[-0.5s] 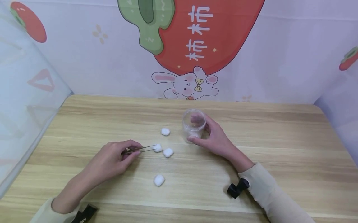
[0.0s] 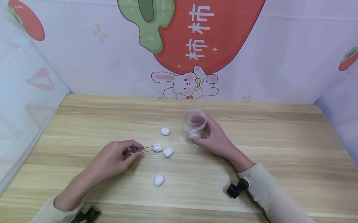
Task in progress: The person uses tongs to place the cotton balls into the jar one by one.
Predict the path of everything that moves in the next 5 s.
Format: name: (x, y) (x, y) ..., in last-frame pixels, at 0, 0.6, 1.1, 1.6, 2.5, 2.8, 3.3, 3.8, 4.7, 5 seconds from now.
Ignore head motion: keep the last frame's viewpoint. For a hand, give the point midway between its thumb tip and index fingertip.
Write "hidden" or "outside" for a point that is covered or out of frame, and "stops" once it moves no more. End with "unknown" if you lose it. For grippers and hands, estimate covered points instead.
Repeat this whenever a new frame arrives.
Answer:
metal tweezers: (140, 150) (141, 150) (141, 150) (140, 147) (144, 138) (148, 132) (151, 122) (159, 115) (159, 129) (161, 134)
white cotton ball: (157, 147) (157, 147) (157, 148) (157, 145) (163, 135) (168, 129) (173, 119) (180, 113) (177, 140) (177, 140)
left hand: (142, 154) (142, 154) (141, 154) (140, 151) (145, 142) (149, 136) (153, 127) (159, 120) (160, 133) (160, 137)

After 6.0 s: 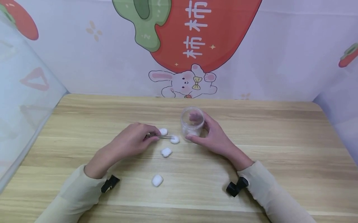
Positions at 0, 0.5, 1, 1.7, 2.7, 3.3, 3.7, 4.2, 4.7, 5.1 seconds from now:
metal tweezers: (160, 136) (159, 135) (149, 122) (158, 112) (163, 115) (152, 122) (147, 128) (148, 133) stops
white cotton ball: (175, 139) (174, 138) (170, 121) (181, 111) hidden hidden hidden hidden hidden hidden
left hand: (159, 139) (157, 137) (148, 126) (158, 117) (163, 120) (153, 126) (148, 132) (148, 136) stops

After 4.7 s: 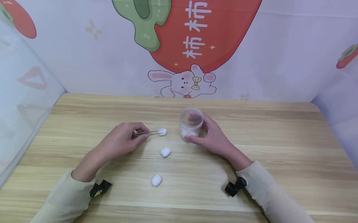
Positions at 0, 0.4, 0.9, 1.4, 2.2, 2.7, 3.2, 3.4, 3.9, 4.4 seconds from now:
metal tweezers: (148, 133) (147, 132) (147, 132) (146, 129) (145, 123) (150, 114) (161, 113) (164, 115) stops
white cotton ball: (162, 132) (162, 132) (162, 132) (162, 128) (165, 119) (172, 111) (183, 111) (185, 113) (184, 114) (192, 124)
left hand: (148, 136) (147, 136) (147, 136) (146, 133) (147, 126) (152, 119) (162, 118) (164, 119) stops

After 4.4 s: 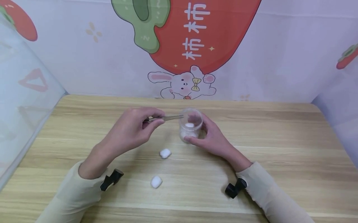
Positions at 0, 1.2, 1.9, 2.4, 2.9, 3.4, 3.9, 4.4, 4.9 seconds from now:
metal tweezers: (164, 118) (145, 152) (137, 179) (139, 179) (138, 178) (132, 163) (137, 146) (145, 136) (152, 121)
white cotton ball: (156, 182) (156, 182) (156, 182) (156, 182) (155, 182) (151, 164) (158, 144) (166, 134) (173, 119)
left hand: (165, 123) (146, 156) (137, 183) (140, 183) (137, 182) (133, 166) (139, 149) (146, 138) (153, 125)

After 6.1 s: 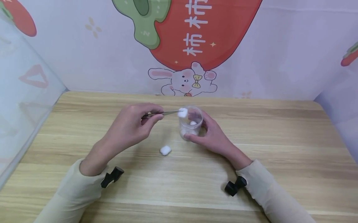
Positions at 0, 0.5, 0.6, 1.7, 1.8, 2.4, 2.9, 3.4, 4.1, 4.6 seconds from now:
metal tweezers: (163, 113) (163, 115) (163, 114) (151, 135) (150, 137) (149, 147) (149, 150) (150, 150) (149, 150) (148, 140)
white cotton ball: (183, 113) (189, 120) hidden hidden hidden hidden hidden hidden hidden hidden
white cotton ball: (165, 150) (165, 150) (165, 150) (165, 150) (165, 150) (165, 150) (165, 150) (165, 150) (166, 152) (167, 139)
left hand: (163, 118) (163, 118) (164, 118) (151, 138) (150, 141) (149, 151) (149, 154) (149, 155) (149, 154) (148, 143)

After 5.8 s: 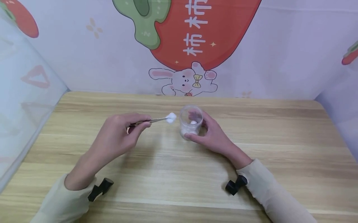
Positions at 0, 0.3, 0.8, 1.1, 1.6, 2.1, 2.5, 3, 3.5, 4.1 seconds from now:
metal tweezers: (149, 121) (154, 115) (158, 113) (160, 114) (161, 115) (163, 115) (165, 116) (161, 116) (158, 122) (156, 131)
white cotton ball: (171, 118) (175, 113) (180, 111) (181, 112) (183, 113) (184, 113) hidden hidden hidden hidden
left hand: (150, 125) (153, 120) (160, 117) (161, 117) (163, 118) (165, 117) (166, 120) (164, 118) (161, 124) (158, 127)

